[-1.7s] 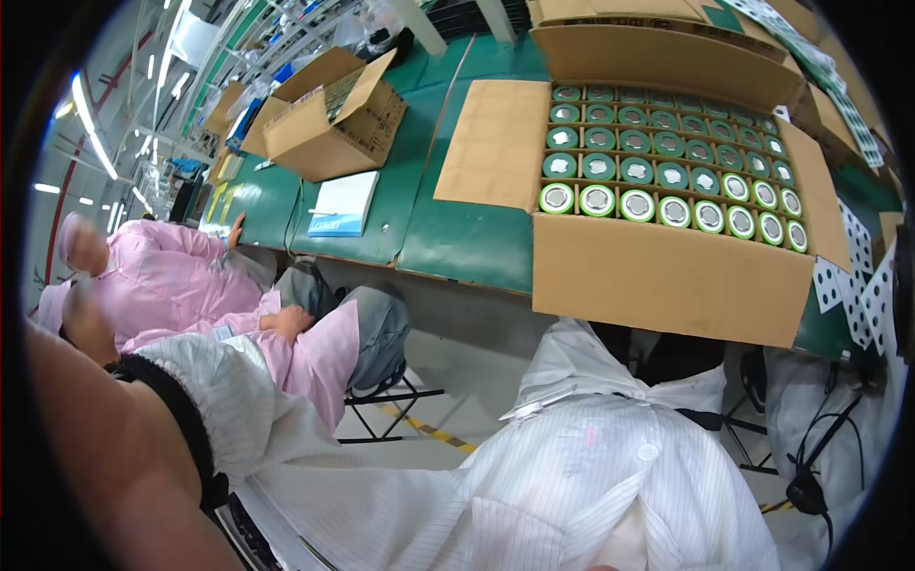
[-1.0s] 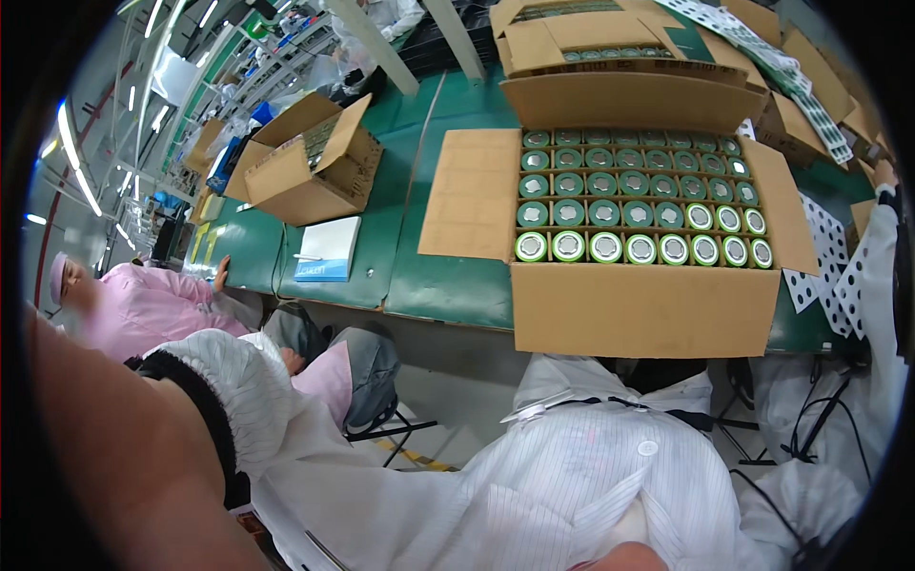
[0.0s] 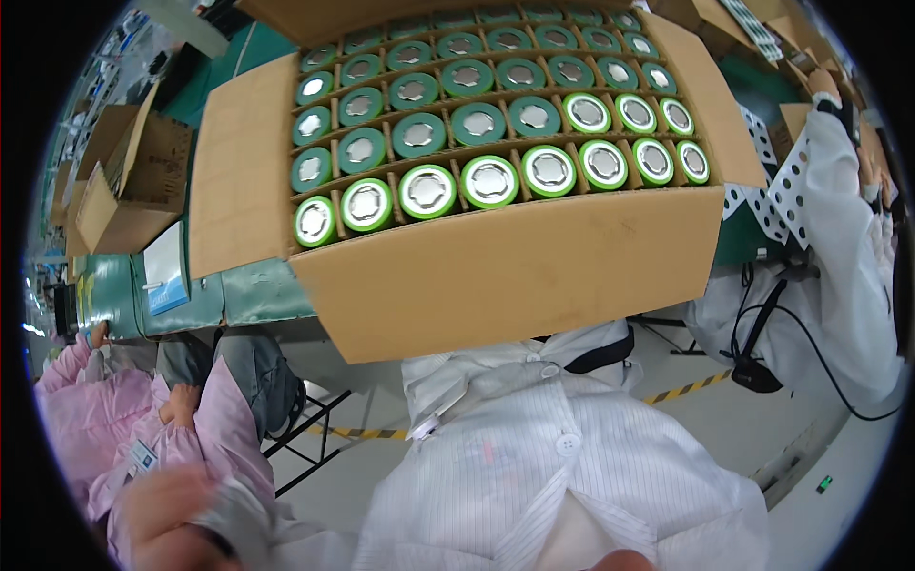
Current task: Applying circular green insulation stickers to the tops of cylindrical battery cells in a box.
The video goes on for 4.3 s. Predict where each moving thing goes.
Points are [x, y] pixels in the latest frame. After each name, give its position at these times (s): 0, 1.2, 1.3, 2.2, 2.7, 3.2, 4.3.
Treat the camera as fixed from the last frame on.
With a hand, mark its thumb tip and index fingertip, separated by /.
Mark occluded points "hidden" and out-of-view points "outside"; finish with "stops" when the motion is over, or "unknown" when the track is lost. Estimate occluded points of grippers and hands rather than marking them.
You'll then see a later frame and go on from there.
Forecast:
tangled black cable bundle: hidden [627, 510] [646, 463] [612, 467] [669, 473] [703, 458] [728, 482]
left hand: [294, 515]/[264, 486] [448, 390]/[466, 371] [444, 378]/[463, 354] [522, 337]/[549, 296] [527, 333]/[555, 299] [634, 408]/[665, 385] [663, 383]/[666, 387]
right hand: [641, 466]/[649, 469] [618, 469]/[631, 468] [636, 431]/[650, 412] [619, 518]/[619, 524] [735, 463]/[732, 470] [707, 429]/[709, 422] [742, 519]/[741, 527]

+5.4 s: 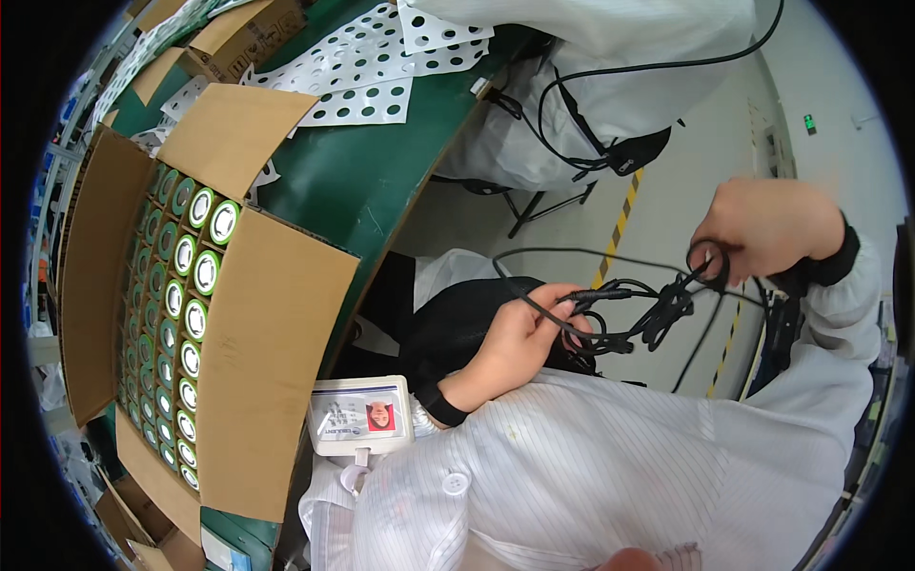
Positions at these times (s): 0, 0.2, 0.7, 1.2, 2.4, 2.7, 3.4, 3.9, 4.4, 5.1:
tangled black cable bundle: [650, 307] [635, 328] [619, 275] [582, 303] [607, 275] [588, 260] [593, 277] [590, 276] [614, 272] [618, 271]
left hand: [571, 304]/[584, 292] [562, 293]/[576, 287] [558, 289]/[569, 280] [565, 294]/[574, 279] [543, 286]/[555, 286] [549, 290]/[553, 283] [547, 288]/[558, 275] [542, 284]/[546, 258] [566, 326]/[589, 307] [561, 340]/[566, 320]
right hand: [725, 265]/[710, 259] [696, 330]/[685, 329] [671, 204]/[684, 222] [616, 322]/[622, 302] [729, 269]/[729, 266] [669, 323]/[678, 306] [754, 395]/[730, 393] [839, 242]/[825, 245] unknown

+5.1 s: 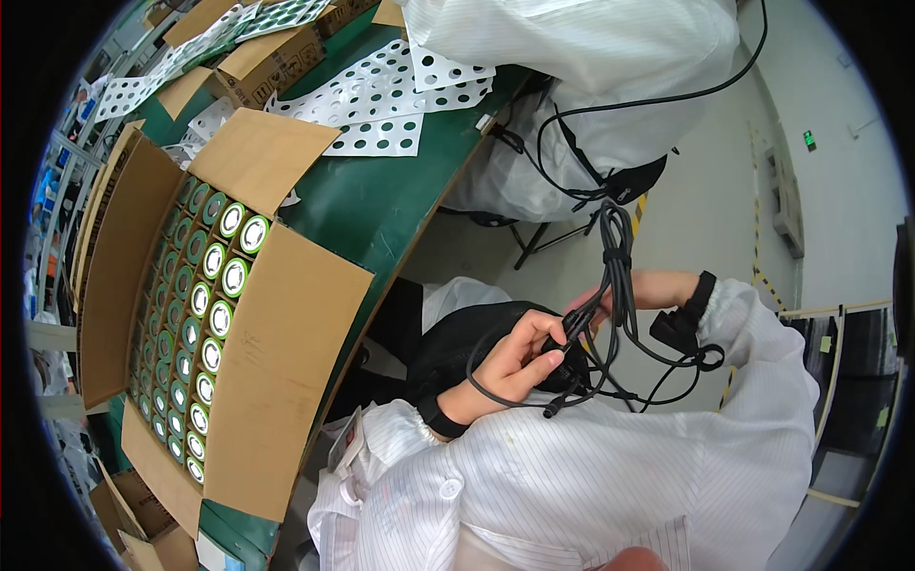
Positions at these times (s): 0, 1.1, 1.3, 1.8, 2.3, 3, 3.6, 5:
tangled black cable bundle: [612, 293] [632, 318] [639, 335] [613, 375] [603, 367] [590, 356] hidden hidden
left hand: [557, 356]/[561, 338] [581, 356]/[595, 320] [585, 384]/[611, 346] [598, 408]/[601, 397] [558, 381]/[565, 369] [430, 378]/[415, 342] [447, 361]/[434, 351] [449, 335]/[440, 334]
right hand: [599, 316]/[576, 312] [877, 225]/[870, 205] unknown

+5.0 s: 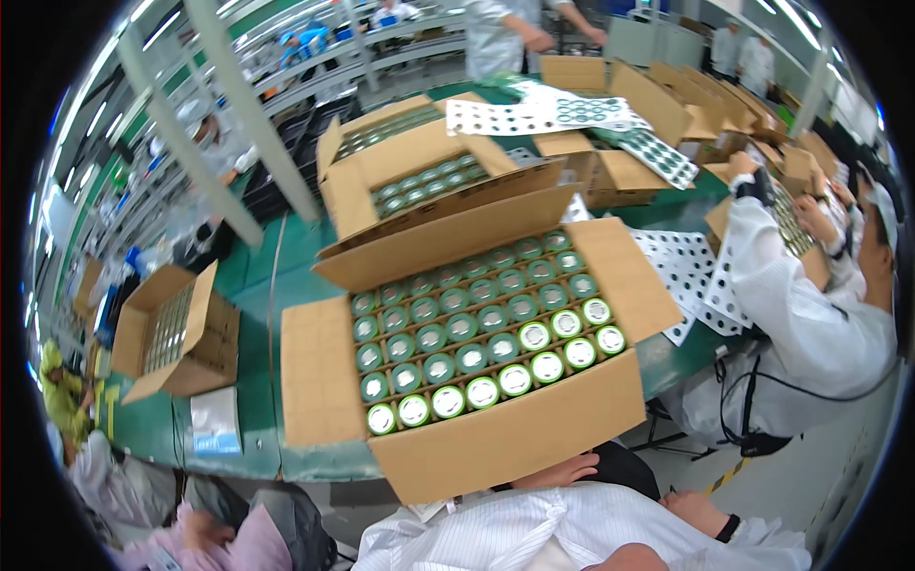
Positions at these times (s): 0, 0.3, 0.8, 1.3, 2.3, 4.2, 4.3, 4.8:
left hand: [590, 468]/[583, 463] [563, 456]/[564, 452] [350, 535]/[372, 531] [615, 513]/[619, 439] [668, 451]/[670, 377] [636, 502]/[635, 463] [602, 554]/[620, 540] outside
right hand: [667, 514]/[670, 510] [663, 465]/[664, 458] [663, 343]/[657, 340] [611, 378]/[601, 374] [678, 470]/[670, 436] [648, 350]/[637, 344] [619, 340]/[614, 336] [584, 366]/[577, 361]

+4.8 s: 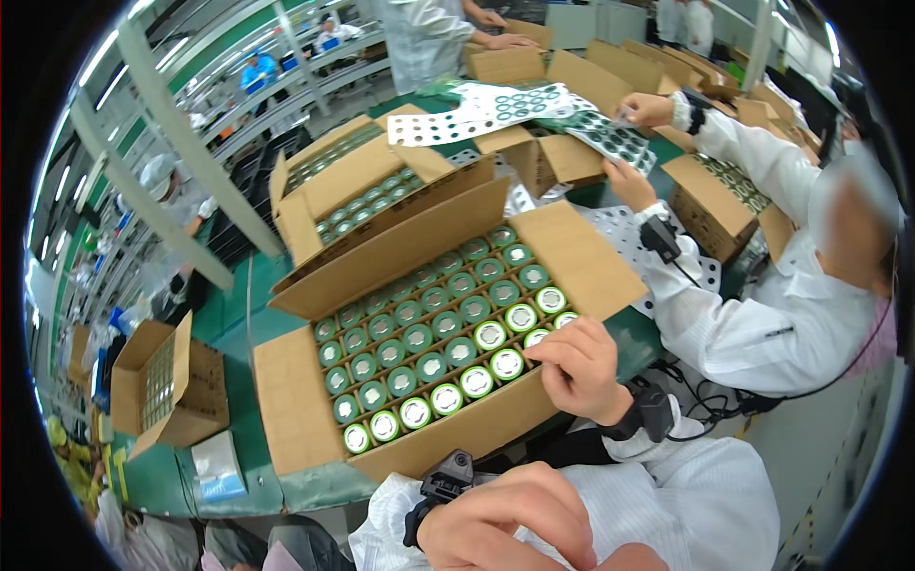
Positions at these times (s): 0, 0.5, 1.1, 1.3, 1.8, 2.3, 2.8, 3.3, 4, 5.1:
left hand: outside outside outside outside [562, 507]/[570, 527] [574, 452]/[569, 488] [574, 441]/[555, 497] [487, 498]/[490, 524] [249, 517]/[262, 476] [334, 371]/[323, 333]
right hand: [546, 356]/[535, 352] [539, 355]/[529, 355] [534, 355]/[526, 352] [534, 355]/[526, 352] [503, 513]/[465, 500] [488, 511]/[456, 494] [474, 506]/[446, 491] [493, 475]/[470, 461] [554, 364]/[546, 330] [629, 218]/[628, 188]

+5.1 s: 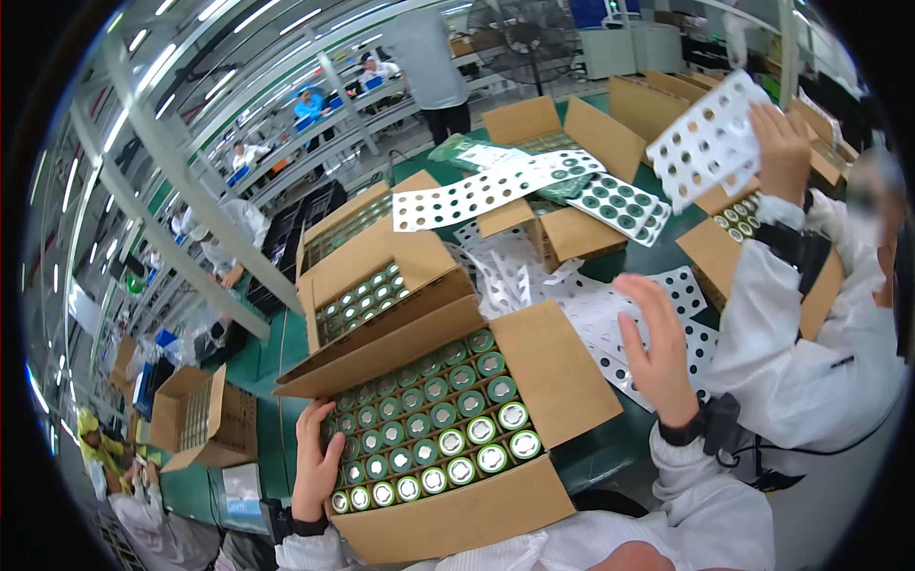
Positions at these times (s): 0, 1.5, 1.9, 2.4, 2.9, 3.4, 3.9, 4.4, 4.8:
sheet of green ring stickers: [620, 207] [604, 199] [606, 202] [590, 201] [595, 204] [606, 231] [607, 234] [617, 237] [612, 225]
left hand: [339, 439]/[331, 408] [353, 441]/[346, 416] [346, 443]/[340, 418] [257, 509]/[224, 436] [620, 258]/[612, 240] [577, 214]/[578, 188] [573, 222]/[584, 196] [578, 213]/[581, 190] [617, 253]/[629, 230]
right hand: [623, 321]/[623, 288] [616, 209]/[623, 209] [610, 210]/[617, 208] [598, 223]/[609, 218] [600, 220]/[608, 214] [597, 208]/[598, 206] [631, 232]/[615, 217] [640, 216]/[626, 202] [622, 198]/[613, 189]

